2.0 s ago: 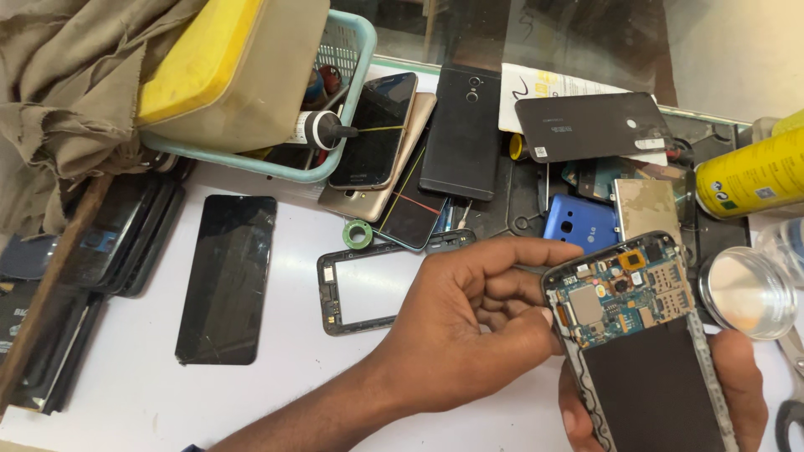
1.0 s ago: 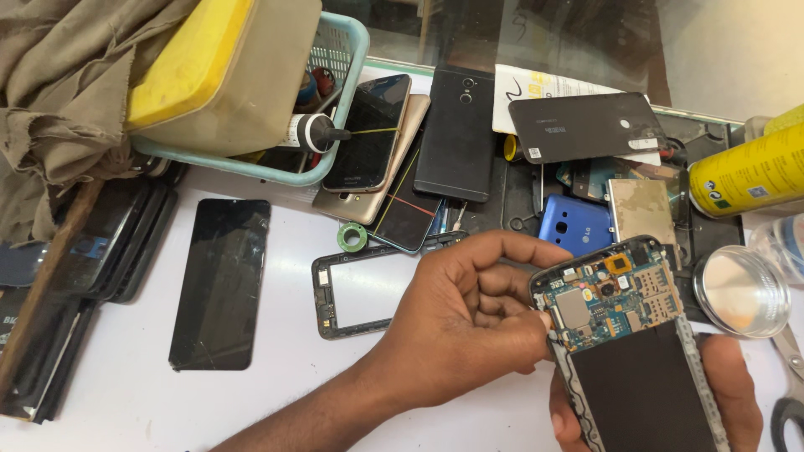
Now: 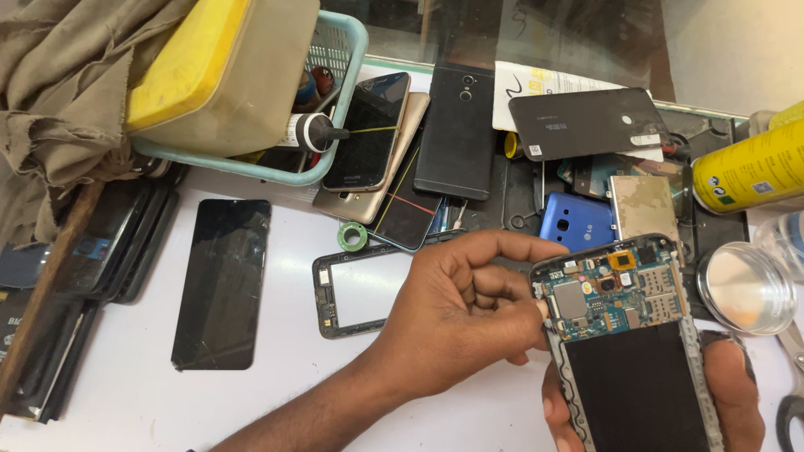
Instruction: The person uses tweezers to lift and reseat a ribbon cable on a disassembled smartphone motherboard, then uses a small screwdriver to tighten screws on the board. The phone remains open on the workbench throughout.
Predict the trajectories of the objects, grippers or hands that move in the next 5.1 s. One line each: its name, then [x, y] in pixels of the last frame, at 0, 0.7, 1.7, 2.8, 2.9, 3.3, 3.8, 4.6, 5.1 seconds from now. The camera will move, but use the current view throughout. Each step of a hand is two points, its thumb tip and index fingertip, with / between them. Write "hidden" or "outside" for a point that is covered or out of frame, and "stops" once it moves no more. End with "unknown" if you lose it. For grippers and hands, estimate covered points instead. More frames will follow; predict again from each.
opened smartphone with exposed motherboard: [624, 352] [620, 353] [618, 350] [616, 351] [616, 351] [617, 351] [619, 353] [564, 218] [554, 239]
left hand: [537, 315]/[558, 259] [535, 309]/[553, 264] [546, 296]/[546, 266] [537, 297]/[543, 263] [538, 297]/[543, 264] [530, 297]/[545, 262] [530, 278]/[549, 263] [455, 203]/[483, 202] [465, 214]/[484, 212]
right hand: [732, 341]/[577, 319] [724, 340]/[569, 321] [708, 326]/[559, 330] [707, 328]/[562, 328] [708, 329]/[562, 328] [712, 329]/[557, 331] [702, 323]/[552, 329] [572, 390]/[607, 379] [604, 361]/[614, 348]

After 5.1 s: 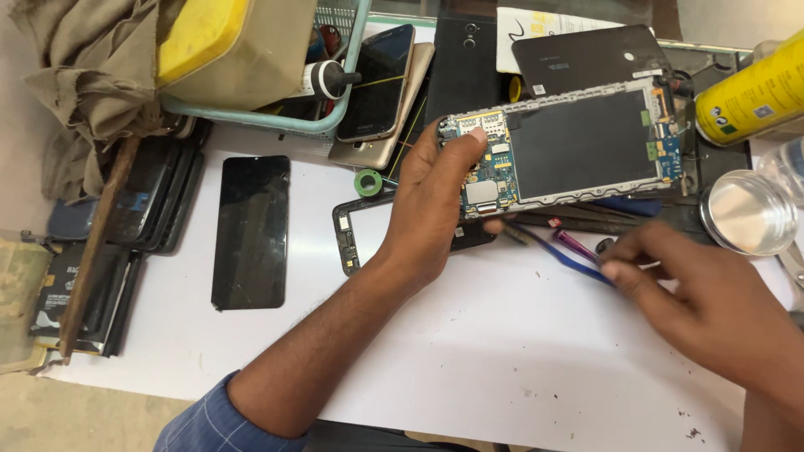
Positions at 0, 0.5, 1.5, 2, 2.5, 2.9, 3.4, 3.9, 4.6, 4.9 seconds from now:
opened smartphone with exposed motherboard: [559, 148] [547, 140] [492, 138] [496, 141] [504, 152] [501, 157] [493, 153] [521, 174] [531, 180] [531, 179]
curved metal tweezers: [565, 225] [625, 243] [579, 279] [577, 283] [577, 283] [578, 284] [585, 281] [659, 254] [655, 240] [649, 248]
left hand: [478, 132]/[494, 132] [524, 190]/[513, 154] [539, 215]/[534, 182] [547, 222]/[543, 198] [557, 231]/[550, 209] [556, 231]/[548, 207] [547, 221]/[535, 194] [565, 251]/[556, 216] [564, 260]/[553, 216] [566, 262]/[556, 219]
right hand: [609, 271]/[619, 261] [643, 232]/[600, 216] [596, 254]/[562, 245] [589, 253]/[557, 250] [589, 254]/[564, 258] [591, 250]/[568, 253] [602, 256]/[571, 258] [594, 245]/[606, 221] [621, 239]/[601, 238] [603, 252]/[596, 240]

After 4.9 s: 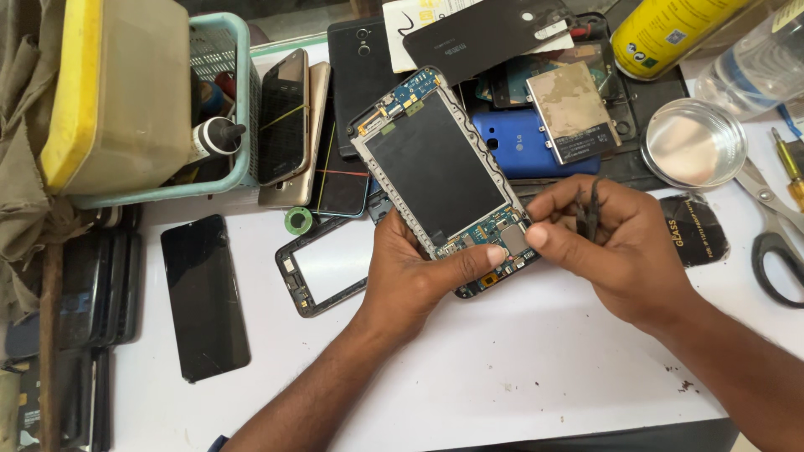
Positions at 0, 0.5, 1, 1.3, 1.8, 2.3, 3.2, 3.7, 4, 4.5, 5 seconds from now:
opened smartphone with exposed motherboard: [445, 180] [456, 188] [520, 218] [552, 173] [557, 171] [561, 171] [559, 170] [570, 158] [571, 158] [575, 156] [578, 156]
curved metal tweezers: [590, 211] [583, 198] [608, 178] [647, 161] [655, 162] [657, 167] [658, 171] [666, 162] [667, 163] [670, 166] [673, 166]
left hand: [498, 256]/[483, 212] [498, 266]/[488, 214] [509, 276]/[518, 237] [479, 263]/[502, 203] [480, 272]/[501, 200] [493, 247]/[505, 206] [503, 278]/[498, 198] [500, 263]/[504, 239] [498, 259]/[498, 245] [496, 256]/[493, 240] [501, 258]/[493, 248]
right hand: [543, 229]/[537, 217] [561, 215]/[542, 217] [581, 184]/[570, 199] [616, 153]/[605, 175] [621, 153]/[612, 182] [623, 159]/[614, 195] [620, 164]/[611, 191] [628, 147]/[619, 183] [627, 151]/[622, 191] [630, 153]/[622, 189] [633, 154]/[633, 196]

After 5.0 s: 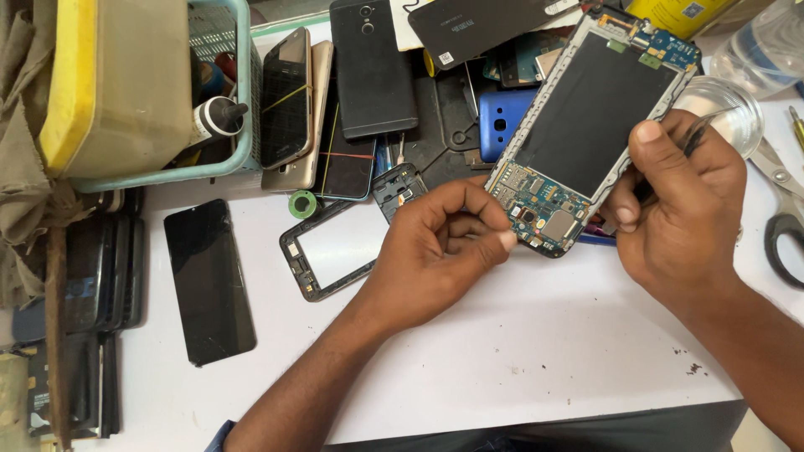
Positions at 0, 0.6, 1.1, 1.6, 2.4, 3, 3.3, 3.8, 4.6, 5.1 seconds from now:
opened smartphone with exposed motherboard: [590, 133] [580, 137] [589, 133] [579, 142] [526, 335] [522, 339] [523, 336] [526, 343] [524, 353] [524, 353]
curved metal tweezers: [690, 142] [681, 134] [695, 133] [684, 150] [567, 201] [537, 233] [544, 246] [547, 222] [552, 183] [552, 183]
left hand: [510, 239]/[502, 228] [503, 245]/[488, 222] [495, 245]/[475, 197] [490, 230]/[494, 170] [474, 309]/[496, 297] [475, 362]/[504, 296] [458, 356]/[500, 287] [470, 350]/[494, 289] [443, 257]/[455, 242] [451, 258]/[456, 251]
right hand: [648, 131]/[646, 175] [649, 123]/[631, 158] [658, 124]/[642, 162] [639, 143]/[631, 178] [553, 230]/[556, 195] [539, 253]/[516, 221] [547, 261]/[529, 231] [555, 194]/[537, 161] [612, 187]/[603, 172] [581, 243]/[572, 214]

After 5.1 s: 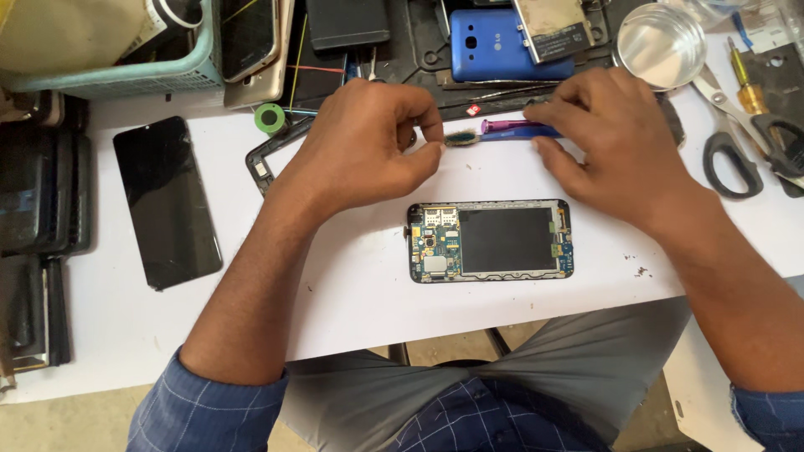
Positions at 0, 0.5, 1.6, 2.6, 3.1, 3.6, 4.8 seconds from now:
opened smartphone with exposed motherboard: [490, 241] [490, 241] [515, 215] [505, 215] [500, 210] [496, 213] [490, 216]
purple precision screwdriver: [513, 126] [528, 136] [651, 202] [528, 204] [500, 228] [476, 250] [457, 263]
left hand: [423, 149]/[428, 144] [431, 167]/[433, 154] [479, 218]/[467, 176] [434, 219]/[452, 184] [443, 227]/[451, 182] [440, 223]/[450, 182] [433, 227]/[453, 179]
right hand: [542, 144]/[535, 116] [531, 145]/[534, 128] [655, 183]/[668, 185] [527, 177]/[538, 163] [495, 233]/[511, 209] [477, 261]/[490, 231] [505, 248]/[533, 220]

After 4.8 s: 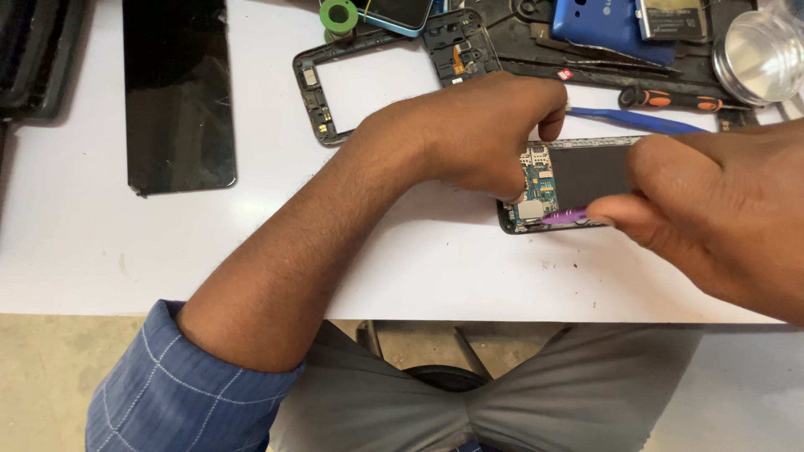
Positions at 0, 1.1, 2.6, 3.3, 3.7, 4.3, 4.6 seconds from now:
opened smartphone with exposed motherboard: [584, 185] [592, 196] [557, 187] [562, 189] [561, 189] [577, 179] [569, 180]
purple precision screwdriver: [578, 216] [619, 201] [629, 166] [621, 169] [619, 170] [623, 181] [621, 171]
left hand: [503, 189]/[540, 136] [549, 235]/[569, 223] [557, 220]/[558, 195] [558, 227]/[569, 202] [551, 222]/[561, 198] [536, 172]/[553, 175] [505, 173]/[537, 171]
right hand: [601, 224]/[650, 193] [609, 235]/[614, 176] [660, 179]/[639, 142] [645, 176]/[630, 141] [638, 181]/[624, 146] [618, 184]/[633, 157] [644, 177]/[623, 144]

